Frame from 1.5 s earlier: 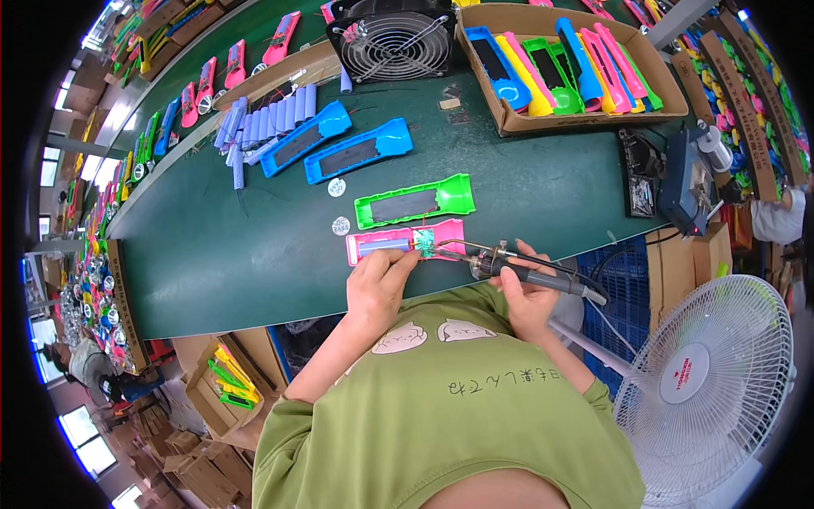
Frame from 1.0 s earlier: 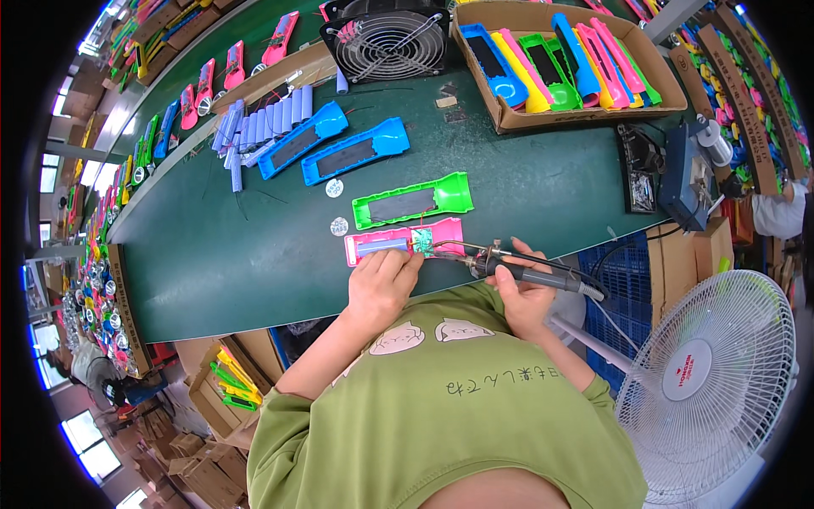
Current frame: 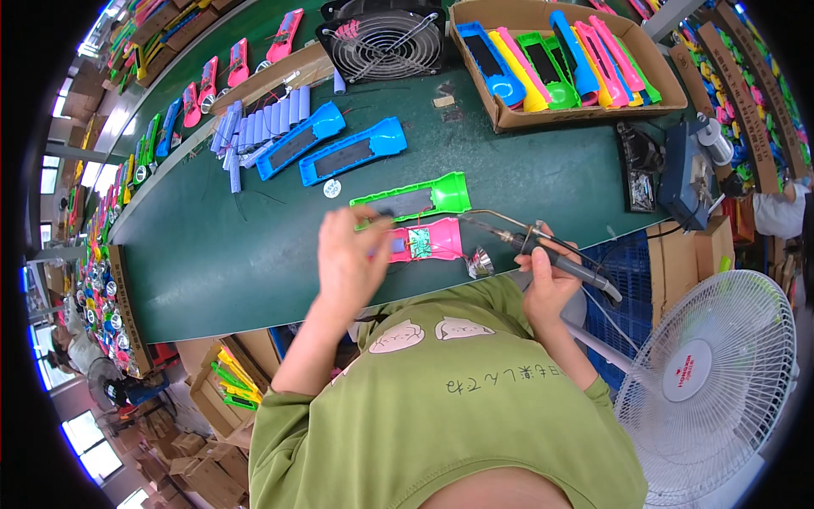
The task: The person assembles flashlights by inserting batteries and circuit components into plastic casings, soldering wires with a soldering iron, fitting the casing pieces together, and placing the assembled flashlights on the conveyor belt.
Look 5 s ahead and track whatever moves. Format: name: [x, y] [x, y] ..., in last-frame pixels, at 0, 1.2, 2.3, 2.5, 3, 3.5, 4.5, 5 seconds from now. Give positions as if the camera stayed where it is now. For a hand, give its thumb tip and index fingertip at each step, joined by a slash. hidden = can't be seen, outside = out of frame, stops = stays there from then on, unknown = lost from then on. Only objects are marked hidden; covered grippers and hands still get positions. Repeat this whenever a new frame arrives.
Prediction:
soldering iron: [547, 252] [600, 220] [603, 169] [553, 81] [592, 74] [479, 220] [468, 214] [470, 216]
pink flashlight body with battery: [404, 243] outside outside outside outside outside hidden hidden
green flashlight cover: [411, 201] outside outside outside outside outside hidden hidden
yellow flashlight body with battery: hidden outside [409, 130] [379, 251] [386, 265] stops
pink flashlight cover: [525, 64] [525, 64] [525, 64] [525, 64] [528, 53] [420, 198] [412, 227] [413, 228]
left hand: [383, 238]/[386, 220] outside [400, 167]/[439, 106] [392, 268]/[399, 235] [429, 239]/[427, 208] [380, 247]/[381, 240] [372, 221]/[379, 220] [371, 222]/[378, 220]
right hand: [535, 252]/[540, 239] [596, 216]/[609, 204] [593, 148]/[600, 130] [553, 83]/[554, 53] [547, 93]/[553, 65] [501, 237]/[482, 209] [459, 210]/[459, 209] [462, 214]/[461, 211]

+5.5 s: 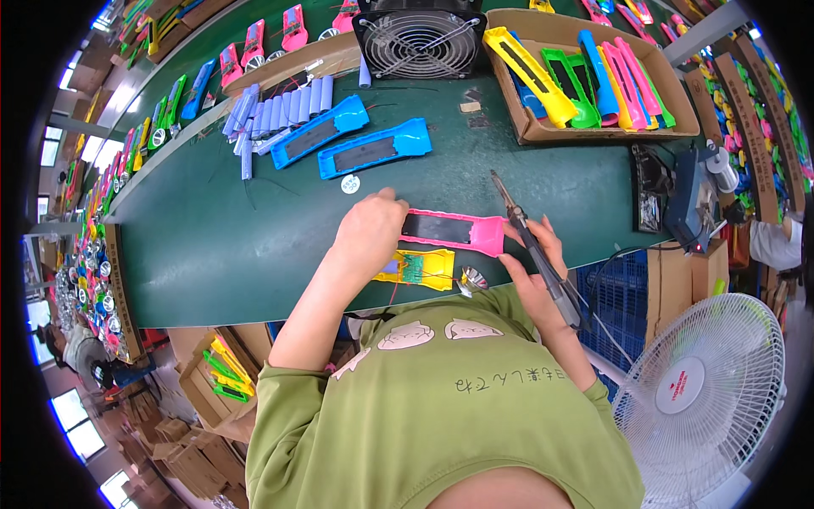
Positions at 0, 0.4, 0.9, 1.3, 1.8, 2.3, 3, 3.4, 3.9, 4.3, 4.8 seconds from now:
soldering iron: [534, 248] [522, 246] [519, 241] [535, 255] [525, 226] [522, 237] [469, 253] [487, 231] [500, 233] [535, 279] [527, 269]
yellow flashlight body with battery: [403, 267] [403, 267] [403, 267] [403, 267] [403, 267] [403, 267] [406, 261] [422, 239] stops
pink flashlight cover: [443, 230] [443, 229] [443, 228] [433, 201] stops
left hand: [389, 220]/[395, 221] [389, 225]/[391, 224] [426, 268]/[437, 249] [429, 234]/[434, 232] [426, 231]/[426, 231] [427, 229]/[427, 230] [427, 229]/[425, 228] [418, 264]/[423, 250] [437, 247]/[435, 244] [430, 252]/[427, 248] [427, 252]/[425, 250]
right hand: [502, 257]/[526, 228] [493, 257]/[517, 225] [488, 253]/[513, 218] [504, 255]/[513, 235] [512, 227]/[513, 218] [508, 238]/[511, 228] [452, 288]/[470, 232] [470, 256]/[484, 202] [471, 263]/[496, 210] [515, 280]/[524, 267] [512, 267]/[517, 255]

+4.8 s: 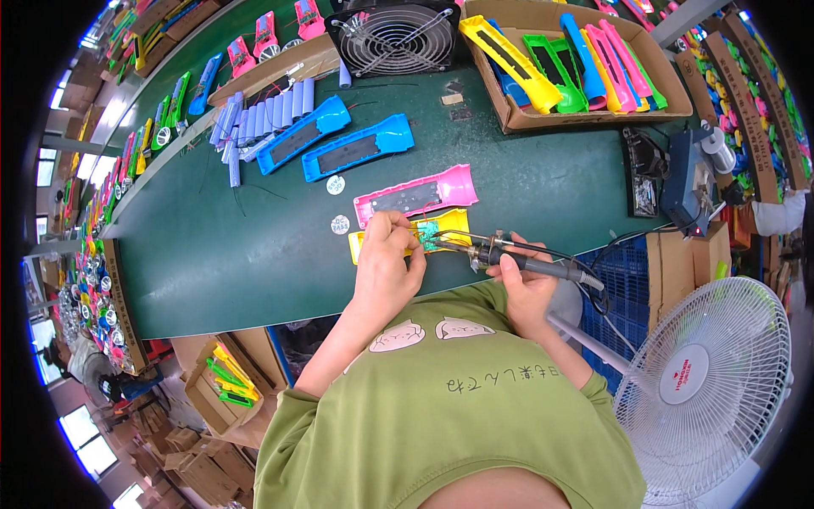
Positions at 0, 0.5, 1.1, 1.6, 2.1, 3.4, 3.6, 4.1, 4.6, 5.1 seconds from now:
soldering iron: [519, 261] [525, 265] [525, 267] [525, 269] [526, 270] [518, 268] [527, 267] [568, 252] [605, 228] [603, 228]
yellow flashlight body with battery: [408, 235] [408, 235] [408, 235] [408, 235] [408, 234] [408, 236] [409, 236] [412, 236] [415, 235] outside
pink flashlight cover: [415, 197] [415, 197] [415, 197] [415, 197] [415, 197] [415, 197] [415, 197] [415, 194] [408, 213] outside
left hand: [416, 248]/[412, 246] [415, 247]/[412, 244] [368, 280]/[381, 268] [382, 275]/[395, 257] [391, 269]/[404, 250] [412, 263]/[424, 249] [413, 262]/[425, 249] [361, 206]/[363, 185] [389, 260]/[366, 245] outside
right hand: [502, 259]/[508, 247] [511, 265]/[519, 248] [506, 269]/[517, 248] [506, 272]/[515, 251] [509, 272]/[518, 255] [501, 269]/[507, 253] [510, 266]/[516, 252] [560, 246]/[571, 229] [598, 221]/[604, 211] [594, 217]/[607, 208]

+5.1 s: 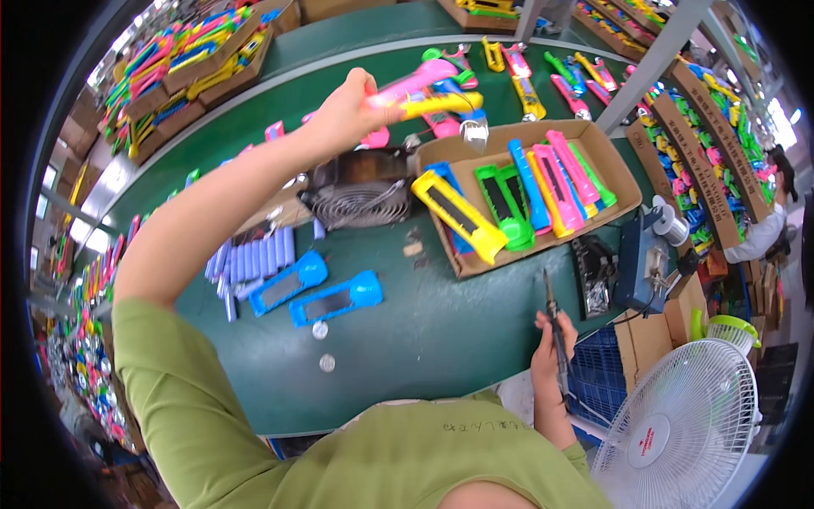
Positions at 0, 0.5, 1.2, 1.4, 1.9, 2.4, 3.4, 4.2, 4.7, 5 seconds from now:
soldering iron: [557, 333] [552, 338] [523, 266] [497, 237] [515, 344] [461, 383] [441, 346] [476, 355] [473, 354] [463, 352]
yellow flashlight body with battery: [427, 106] [408, 89] [408, 89] [408, 89] [408, 89] hidden hidden hidden hidden hidden
yellow flashlight cover: [458, 216] [458, 216] [455, 219] [450, 204] [451, 313] [401, 367] [390, 364] [401, 365] [402, 370] [394, 367]
pink flashlight body with battery: [439, 121] [438, 116] [387, 361] [368, 373] [366, 396] stops
left hand: [400, 118]/[373, 100] [437, 121]/[441, 119] [377, 373]/[381, 349] [375, 389]/[369, 362] [415, 370]/[422, 362] [359, 364]/[362, 361] [365, 358]/[366, 357] [362, 356]/[363, 355] [384, 379]/[391, 365] [395, 378]/[398, 373]
right hand: [548, 325]/[559, 315] [543, 333]/[555, 324] [503, 266]/[520, 245] [481, 238]/[493, 207] [494, 329]/[510, 324] [446, 380]/[444, 371] [429, 347]/[429, 342] [454, 368]/[469, 339] [452, 369]/[465, 340] [443, 365]/[455, 337]

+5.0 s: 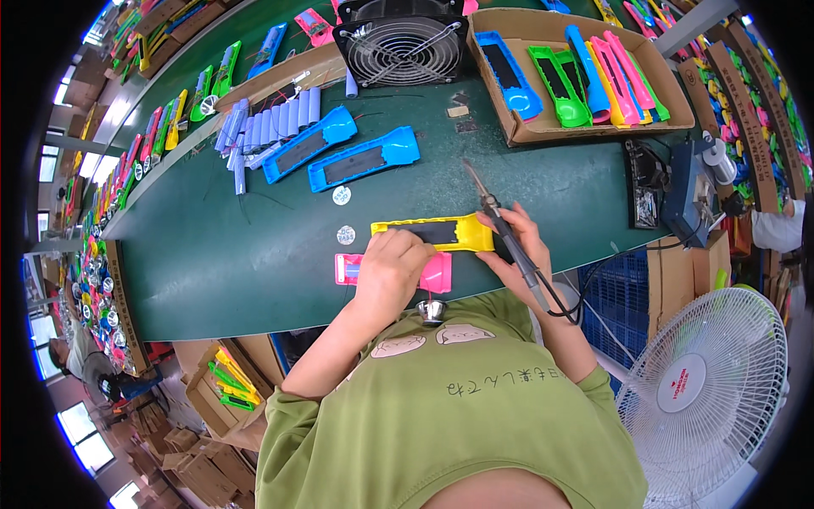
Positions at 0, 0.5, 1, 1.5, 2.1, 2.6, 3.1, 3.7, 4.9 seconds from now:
soldering iron: [507, 237] [528, 225] [512, 222] [515, 254] [478, 238] [501, 243] [527, 271] stops
yellow flashlight cover: [432, 233] [419, 202] stops
pink flashlight body with battery: [393, 271] [393, 271] [393, 271] [393, 271] [410, 253] [411, 242] stops
left hand: [425, 259]/[431, 252] [416, 234]/[416, 234] [415, 233]/[415, 233] [414, 233]/[414, 233] [393, 259]/[400, 247] [424, 251]/[420, 247] [419, 257]/[418, 253] [418, 253]/[417, 252] [367, 270]/[367, 258]
right hand: [482, 251]/[501, 216] [517, 230]/[521, 217] [496, 224]/[498, 216] [492, 259]/[506, 236] [451, 270]/[468, 218] [471, 261]/[492, 230] [508, 272]/[515, 259] [499, 265]/[505, 252] [503, 272]/[512, 256]

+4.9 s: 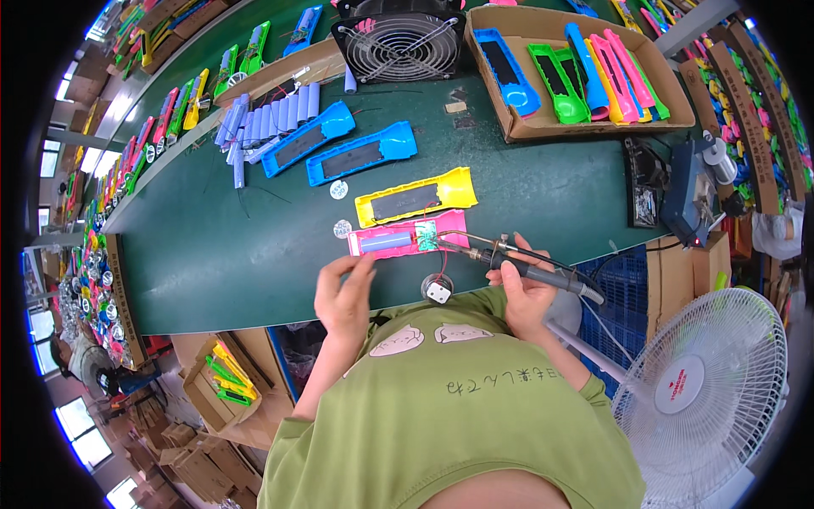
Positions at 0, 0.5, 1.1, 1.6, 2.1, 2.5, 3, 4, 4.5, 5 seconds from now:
soldering iron: [521, 267] [523, 271] [519, 270] [528, 266] [529, 268] [533, 265] [539, 264] [613, 240] [594, 234] [595, 241]
yellow flashlight cover: [416, 197] [416, 197] [416, 197] [416, 197] [416, 197] [416, 197] [413, 195] [452, 108] outside outside
pink flashlight body with battery: [408, 237] [407, 237] [408, 236] [408, 236] [408, 237] [407, 236] [407, 236] [451, 138] outside outside
left hand: [363, 265]/[363, 253] [411, 260]/[420, 246] [409, 265]/[421, 252] [411, 263]/[423, 250] [412, 260]/[419, 250] [370, 231]/[371, 215] [370, 209]/[367, 200] [402, 157]/[363, 118] outside outside
right hand: [499, 269]/[508, 252] [501, 273]/[511, 255] [495, 272]/[502, 255] [507, 265]/[515, 250] [509, 268]/[515, 252] [518, 265]/[527, 251] [521, 264]/[528, 251] [604, 229]/[616, 220] [586, 226]/[597, 220] [587, 226]/[597, 221]

